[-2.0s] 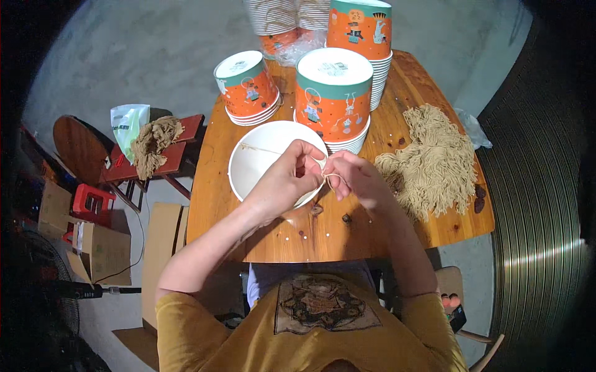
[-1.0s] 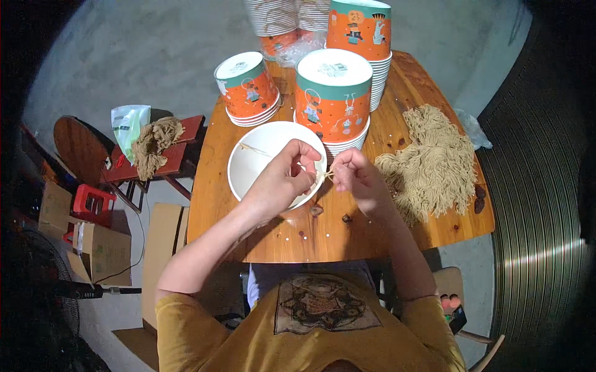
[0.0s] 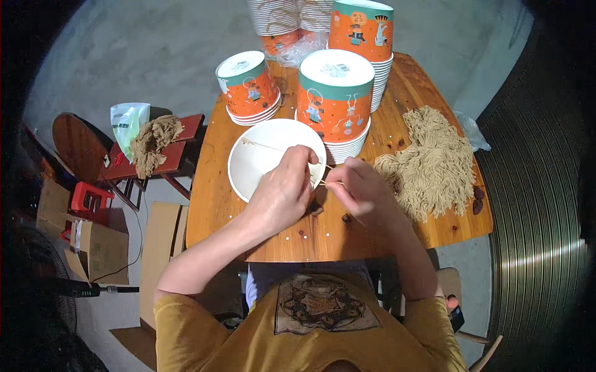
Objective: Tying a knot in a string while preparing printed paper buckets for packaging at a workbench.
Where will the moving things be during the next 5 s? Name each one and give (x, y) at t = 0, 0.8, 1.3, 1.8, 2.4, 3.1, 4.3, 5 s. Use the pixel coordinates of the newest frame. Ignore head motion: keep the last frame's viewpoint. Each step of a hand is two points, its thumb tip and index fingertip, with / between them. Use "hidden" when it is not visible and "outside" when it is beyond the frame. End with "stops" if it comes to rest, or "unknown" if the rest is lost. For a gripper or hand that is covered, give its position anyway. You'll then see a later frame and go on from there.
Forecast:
orange and teal printed paper bucket: (275, 162) (279, 164) (277, 158) (274, 163) (224, 164) (244, 76) (237, 105) (237, 105)
orange and teal printed paper bucket: (335, 96) (335, 96) (335, 96) (335, 96) (335, 96) (335, 96) (329, 96) (345, 60)
short piece of tan twine: (325, 177) (291, 169) (284, 158) (291, 157) (275, 115) hidden hidden hidden
left hand: (306, 179)/(309, 160) (275, 203)/(271, 194) (284, 177)/(279, 183) (273, 202)/(273, 195) (198, 111)/(207, 106) (215, 59)/(233, 65) (330, 154)/(291, 115) (327, 130)/(323, 96)
right hand: (333, 189)/(336, 180) (298, 170)/(301, 166) (290, 167)/(297, 165) (295, 151)/(301, 149) (297, 140)/(285, 122) (251, 61)/(268, 47) (327, 86)/(332, 77) (462, 69)/(453, 61)

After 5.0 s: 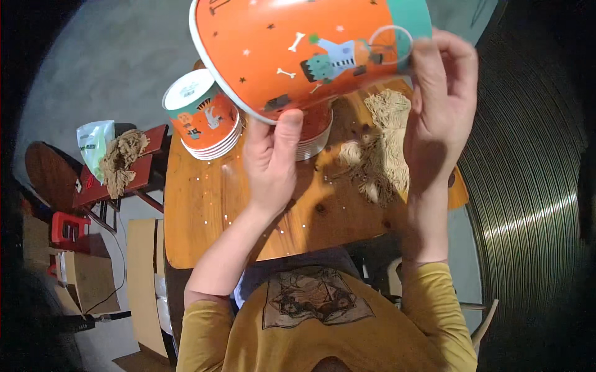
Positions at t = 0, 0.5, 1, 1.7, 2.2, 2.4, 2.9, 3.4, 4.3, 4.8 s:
orange and teal printed paper bucket: (307, 51) (263, 164) (259, 161) (260, 162) (260, 162) (260, 162) (259, 163) (258, 161) (259, 165) (255, 167)
short piece of tan twine: hidden hidden (351, 169) (299, 204) (299, 217) (308, 215) (307, 206) (303, 200) (304, 198) (294, 194)
left hand: (294, 121)/(287, 88) (256, 192)/(257, 175) (269, 197)/(277, 178) (270, 215)/(277, 180) (283, 225)/(284, 211) (277, 224)/(278, 213) (271, 203)/(272, 191) (273, 196)/(278, 178) (287, 187)/(287, 185) (281, 164)/(280, 168)
right hand: (424, 49)/(415, 43) (384, 154)/(384, 146) (349, 160)/(351, 158) (298, 209)/(297, 206) (294, 221)/(296, 213) (289, 221)/(292, 218) (294, 205)/(303, 202) (289, 194)/(300, 196) (294, 198)/(303, 197) (302, 207)/(309, 201)

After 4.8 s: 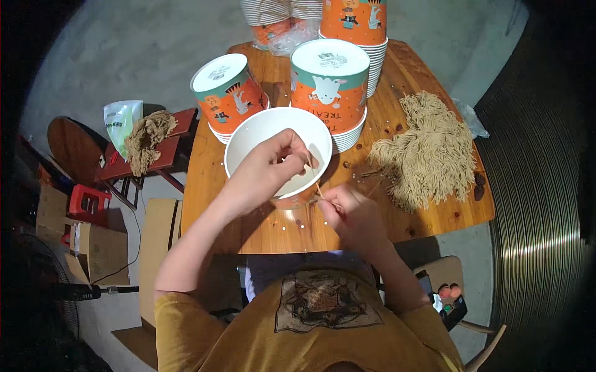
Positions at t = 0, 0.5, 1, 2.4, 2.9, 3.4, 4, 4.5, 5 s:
orange and teal printed paper bucket: (278, 156) (283, 160) (289, 160) (290, 163) (290, 163) (292, 166) (296, 166) stops
short piece of tan twine: (318, 188) (323, 171) (326, 172) (336, 175) (336, 175) (333, 191) (344, 180) (330, 193) (336, 189)
left hand: (306, 155)/(305, 159) (325, 175)/(324, 175) (326, 180)/(334, 176) (336, 176)/(338, 180) (337, 176)/(338, 180) (333, 184)/(339, 180) (337, 195)/(342, 185) (336, 185)/(342, 182) (332, 185)/(339, 177)
right hand: (324, 203)/(332, 197) (325, 174)/(327, 177) (326, 157)/(326, 154) (335, 191)/(341, 191) (340, 186)/(349, 182) (322, 203)/(328, 201) (349, 176)/(353, 176) (326, 205)/(331, 202) (341, 207)/(339, 193)

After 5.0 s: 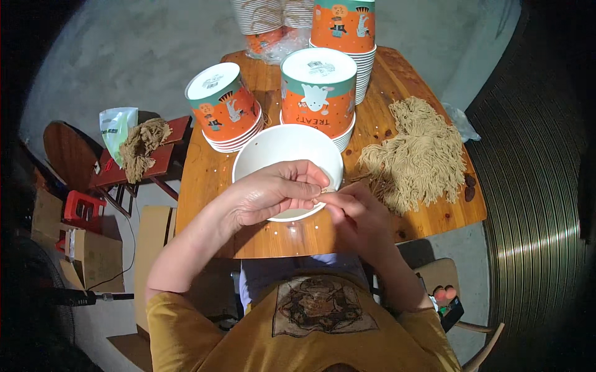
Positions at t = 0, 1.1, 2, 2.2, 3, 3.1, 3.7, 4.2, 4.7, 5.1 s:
short piece of tan twine: (324, 193) (339, 201) (327, 203) (325, 205) (328, 197) (328, 197) (321, 193) (325, 197) stops
left hand: (320, 189)/(326, 181) (320, 201)/(334, 171) (314, 203)/(311, 196) (309, 205)/(304, 198) (314, 199)/(313, 177) (315, 198)/(313, 176) (316, 195)/(311, 169) (316, 199)/(316, 174) (317, 203)/(320, 177) (312, 199)/(312, 194)
right hand: (329, 210)/(327, 196) (331, 202)/(337, 197) (323, 208)/(332, 199) (319, 210)/(327, 200) (325, 203)/(331, 198) (325, 203)/(331, 198) (331, 199)/(333, 194) (332, 195)/(331, 196) (331, 194)/(333, 196) (337, 194)/(334, 196)

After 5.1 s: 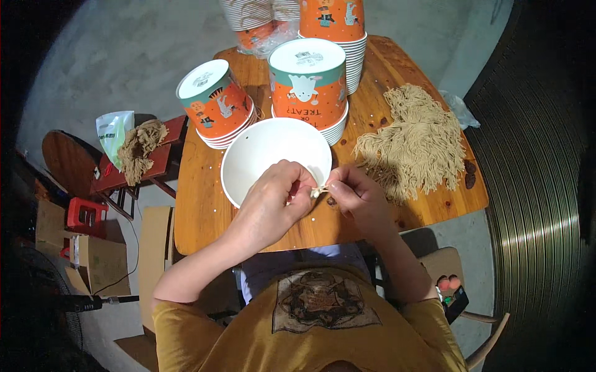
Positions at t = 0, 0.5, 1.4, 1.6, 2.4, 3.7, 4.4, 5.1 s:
short piece of tan twine: (321, 190) (331, 197) (330, 202) (331, 203) (290, 179) (277, 170) (311, 126) (296, 152)
left hand: (305, 191)/(305, 185) (309, 192)/(305, 186) (307, 193)/(305, 189) (308, 193)/(305, 188) (288, 208)/(274, 197) (262, 223)/(262, 213) (225, 181)/(228, 176) (239, 183)/(253, 169)
right hand: (330, 184)/(328, 187) (327, 198)/(333, 189) (341, 211)/(349, 204) (340, 212)/(348, 207) (298, 165)/(296, 159) (286, 149)/(291, 143) (387, 104)/(379, 85) (402, 139)/(392, 145)

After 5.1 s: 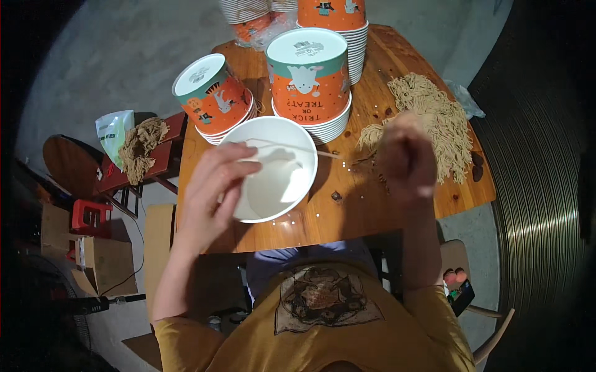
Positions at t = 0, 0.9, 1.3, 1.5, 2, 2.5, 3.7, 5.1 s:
short piece of tan twine: (296, 148) (315, 203) (317, 169) (311, 160) (311, 161) (306, 161) (315, 165) (321, 165)
left hand: (238, 182)/(251, 167) (327, 213)/(333, 182) (314, 202)/(308, 195) (311, 199)/(308, 190) (294, 195)/(293, 183) (296, 199)/(293, 179) (287, 161)/(284, 165) (319, 164)/(318, 164)
right hand: (408, 132)/(398, 139) (335, 203)/(332, 200) (345, 188)/(340, 190) (329, 189)/(329, 185) (328, 193)/(332, 191) (317, 189)/(327, 189) (324, 196)/(331, 189) (326, 188)/(333, 185)

